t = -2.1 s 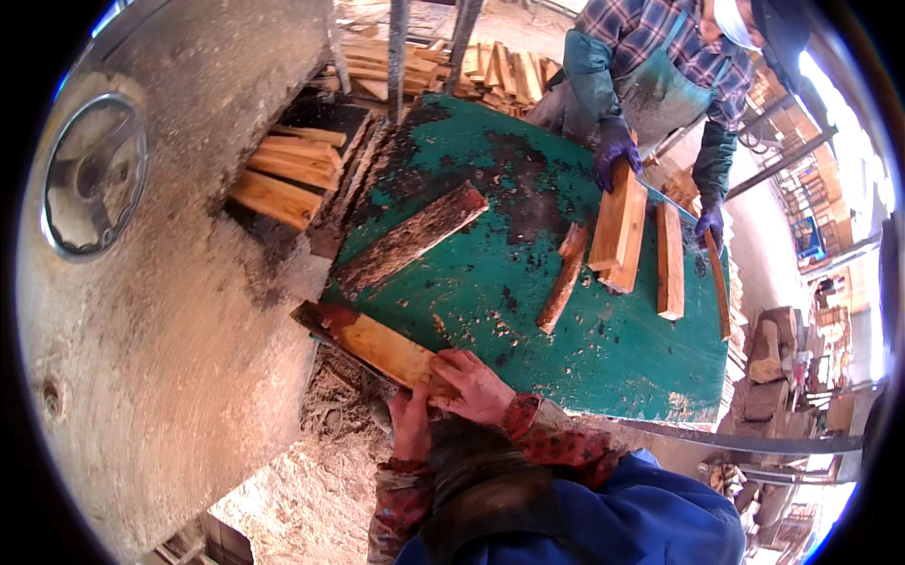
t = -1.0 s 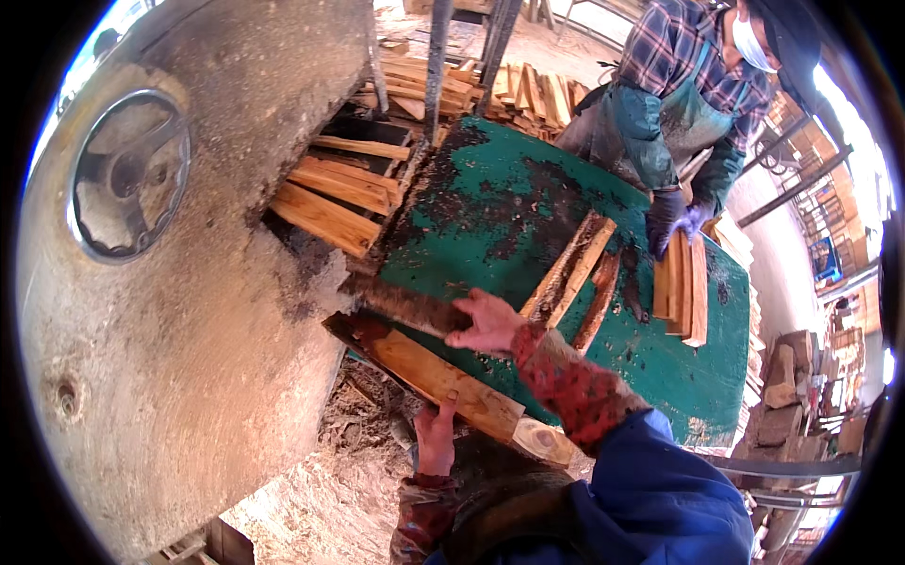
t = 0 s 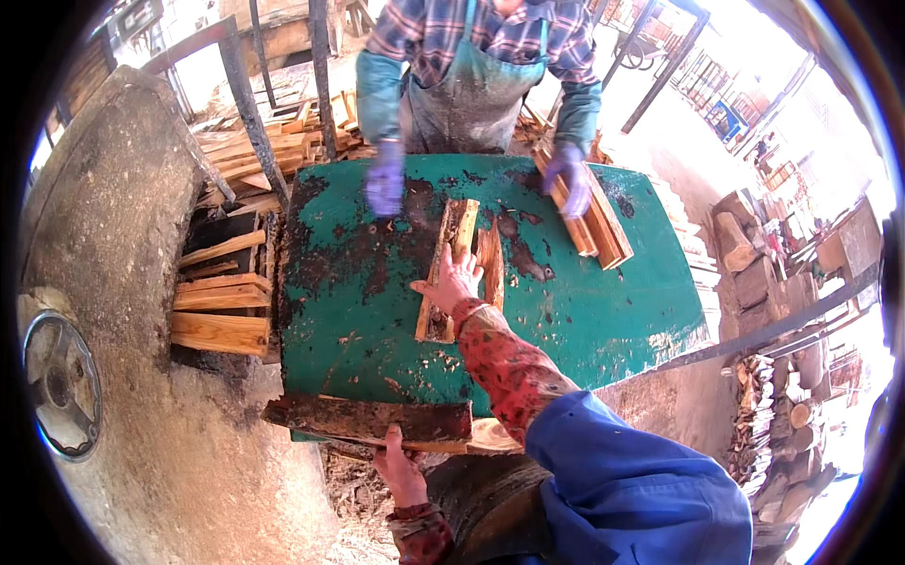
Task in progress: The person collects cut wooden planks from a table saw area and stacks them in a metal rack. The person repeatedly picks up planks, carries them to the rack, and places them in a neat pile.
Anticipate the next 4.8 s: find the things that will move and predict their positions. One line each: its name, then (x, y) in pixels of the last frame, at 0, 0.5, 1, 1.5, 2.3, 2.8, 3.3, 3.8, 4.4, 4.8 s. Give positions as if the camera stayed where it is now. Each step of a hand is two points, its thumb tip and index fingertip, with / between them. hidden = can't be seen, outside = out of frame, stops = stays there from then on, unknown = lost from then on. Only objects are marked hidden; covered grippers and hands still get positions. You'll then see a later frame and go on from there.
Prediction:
stack of bark-edged wood slabs: (403, 435) (392, 446) (392, 452) (395, 448) (402, 449) (395, 450) (400, 456) stops
short bark-covered slab: (372, 420) (372, 426) (365, 441) (372, 438) (374, 439) (372, 444) (376, 448) (382, 453) stops
split plank with bark streak: (448, 268) (429, 321) (348, 421) (366, 411) (371, 415) (366, 423) (369, 431) (372, 436) (364, 447) (366, 443)
thin bent wood strip: hidden hidden hidden (363, 305) (363, 305) (441, 343) (453, 371) (436, 419) (403, 440) (403, 437)
left hand: (392, 427)/(390, 425) (394, 434)/(397, 441) (399, 446)/(395, 438) (400, 444)/(392, 435) (400, 446)/(399, 441) (403, 452)/(406, 449) (405, 455)/(405, 449) (409, 457)/(406, 447) (407, 460)/(410, 451) (409, 458)/(413, 451)
right hand: (420, 288)/(453, 244) (454, 356)/(438, 316) (418, 441)/(377, 417) (447, 410)/(438, 393) (474, 326)/(465, 292) (475, 324)/(470, 309) (511, 368)/(517, 356) (500, 421)/(505, 411) (473, 436)/(474, 421) (475, 435)/(476, 420)

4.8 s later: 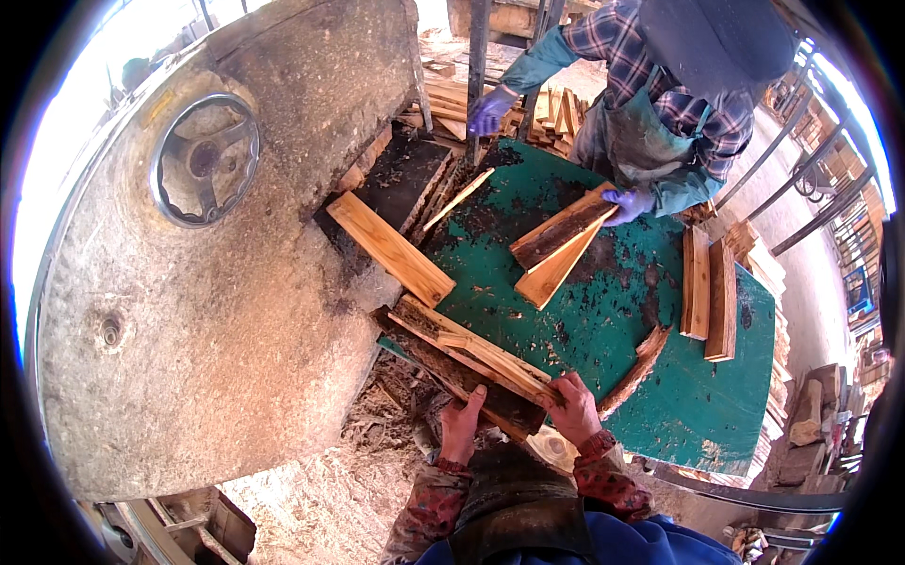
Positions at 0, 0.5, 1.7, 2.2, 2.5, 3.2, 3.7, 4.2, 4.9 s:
stack of bark-edged wood slabs: (472, 390) (469, 387) (476, 381) (480, 378) (481, 372) (470, 378) (475, 372) (488, 365) (482, 373)
thin bent wood strip: (498, 360) (493, 361) (485, 342) (487, 340) (489, 336) (477, 336) (492, 339) (499, 332) (496, 332)
smooth pale plank: (560, 261) (560, 261) (560, 261) (629, 279) (655, 285) stops
dark bark-faced slab: (566, 226) (566, 226) (607, 267) (644, 280) (683, 290) (487, 362) (489, 358) (508, 358) (502, 363)
orange-brown plank: (390, 249) (390, 249) (390, 249) (390, 249) (390, 249) (470, 279) (531, 285) (577, 301) (603, 304)
thin dark bark slab: hidden hidden hidden hidden hidden hidden hidden (578, 305) (627, 279)
right hand: (543, 399)/(552, 388) (545, 397)/(550, 384) (603, 295)/(590, 260) (629, 291)/(642, 283) (673, 269)/(678, 278) (496, 342)/(502, 311) (568, 333)/(568, 323) (601, 324)/(602, 325) (640, 329)/(641, 329)

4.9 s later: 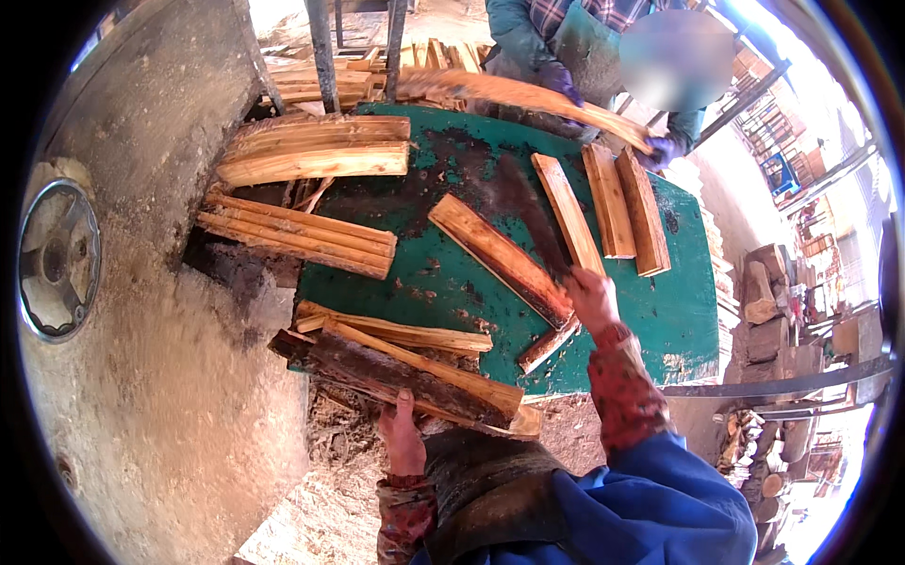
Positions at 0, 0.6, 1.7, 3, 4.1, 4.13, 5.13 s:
stack of bark-edged wood slabs: (404, 381) (413, 389) (393, 394) (379, 382) (392, 382) (393, 381) (364, 393)
thin bent wood strip: (403, 333) (452, 336) hidden hidden hidden hidden hidden
small reddish bark offcut: (549, 343) (549, 343) (549, 343) (549, 343) (579, 319) (580, 321) (632, 370)
dark bark-faced slab: (417, 373) (413, 382) (398, 384) (389, 386) (388, 381) (389, 380) (374, 387)
thin dark bark slab: (537, 226) (422, 340) hidden hidden hidden hidden hidden
long orange slab: (526, 96) (526, 96) (372, 331) (393, 341) (421, 329) (423, 329) (375, 348)
left hand: (405, 390)/(403, 382) (406, 397)/(405, 390) (404, 400)/(404, 393) (368, 394)/(375, 387) (369, 385)/(374, 386) (368, 386)/(374, 385) (367, 401)/(370, 399)
right hand: (568, 279)/(570, 277) (490, 373)/(482, 354) (440, 389)/(444, 326) (403, 383)/(398, 326) (570, 300)/(601, 274) (568, 311)/(601, 285) (632, 369)/(639, 366)

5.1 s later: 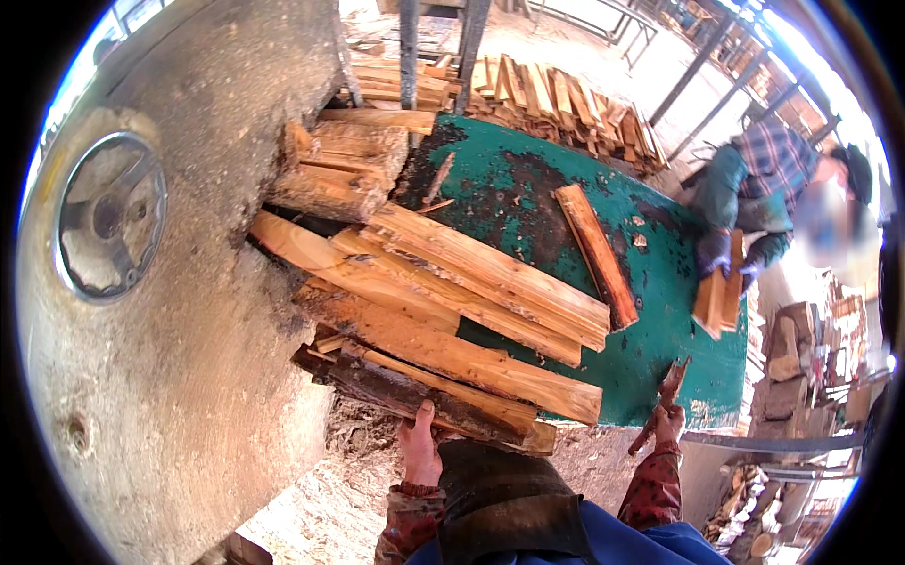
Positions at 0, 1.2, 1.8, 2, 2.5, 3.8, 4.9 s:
stack of bark-edged wood slabs: (421, 395) (415, 400) (408, 400) (407, 397) (402, 406) (418, 388) (407, 402)
small reddish bark offcut: (660, 407) (455, 400) (446, 398) (445, 400) (438, 403) (454, 391) (439, 404)
long orange slab: (445, 356) (441, 358) (434, 356) (420, 352) (404, 353) (432, 346) (407, 350)
bunch of sawn planks: (481, 282) (515, 288) (608, 300) (705, 301) stops
wide slab with reddish bark: (353, 273) (353, 273) (353, 273) (355, 278) (344, 275) (447, 314) (405, 305)
long rough bark slab: (322, 202) (322, 202) (322, 202) (322, 202) (322, 202) (322, 202) (351, 282)
right hand: (659, 407)/(666, 404) (540, 338)/(534, 302) (650, 323)/(656, 308) (454, 323)/(444, 302) (417, 321)/(418, 303) (495, 283)/(492, 243) (444, 302)/(447, 287)

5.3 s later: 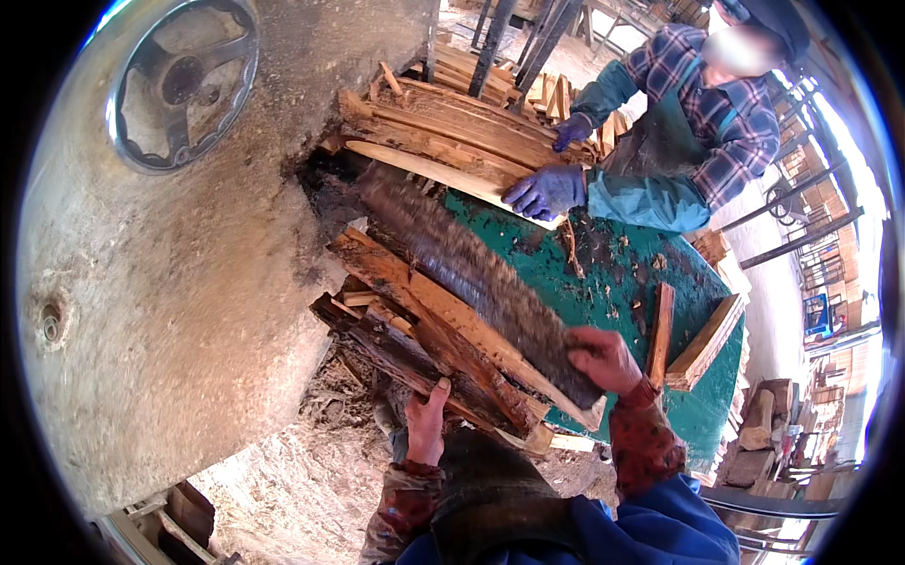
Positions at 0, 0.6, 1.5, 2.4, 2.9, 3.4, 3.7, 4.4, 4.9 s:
stack of bark-edged wood slabs: (436, 370) (476, 348) (473, 348) (443, 359) (443, 364) (444, 364) (441, 361) (445, 357) (443, 350)
long orange slab: (464, 325) (503, 319) (491, 322) (472, 328) (486, 339) (481, 331) (464, 325) (471, 323) (434, 304)
wide slab with reddish bark: (461, 280) (485, 291) (486, 296) hidden hidden hidden hidden hidden hidden
long rough bark slab: (478, 280) (497, 333) (487, 336) (463, 360) (457, 363) (459, 365) (447, 352) stops
long narrow bark-backed slab: hidden hidden (581, 73) (581, 73) (482, 248) (492, 321) (491, 368) (489, 272) (458, 286)
left hand: (443, 380)/(437, 372) (438, 366)/(440, 358) (433, 376)/(444, 367) (437, 390)/(438, 379) (441, 388)/(441, 382) (441, 389)/(439, 377) (435, 400)/(432, 386) (441, 387)/(440, 373) (436, 390)/(437, 374)
right hand: (574, 357)/(567, 338) (530, 397)/(539, 354) (519, 404)/(529, 356) (528, 322)/(528, 278) (502, 234)/(487, 214) (546, 305)/(539, 295) (524, 341)/(517, 330) (500, 278)/(505, 279) (481, 304)/(490, 287)

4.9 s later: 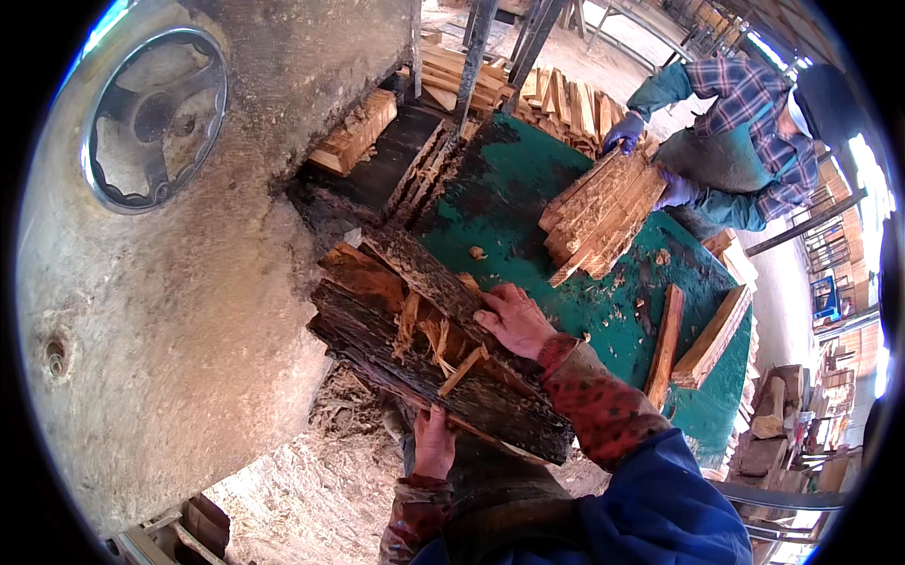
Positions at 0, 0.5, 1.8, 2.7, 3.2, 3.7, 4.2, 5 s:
stack of bark-edged wood slabs: (441, 364) (452, 364) (420, 431) (485, 502) (554, 550) outside outside outside
long rough bark slab: (441, 376) (448, 381) (398, 458) (465, 528) (535, 557) outside outside outside
long narrow bark-backed slab: (452, 301) (490, 326) (470, 445) (557, 541) outside outside outside outside
left hand: (434, 405)/(437, 387) (430, 408)/(437, 388) (363, 435)/(386, 423) (441, 531)/(448, 508) outside/(534, 541) outside outside outside
right hand: (477, 317)/(488, 298) (501, 346)/(518, 326) (465, 459)/(481, 425) (522, 526)/(523, 495) outside/(563, 555) outside outside outside

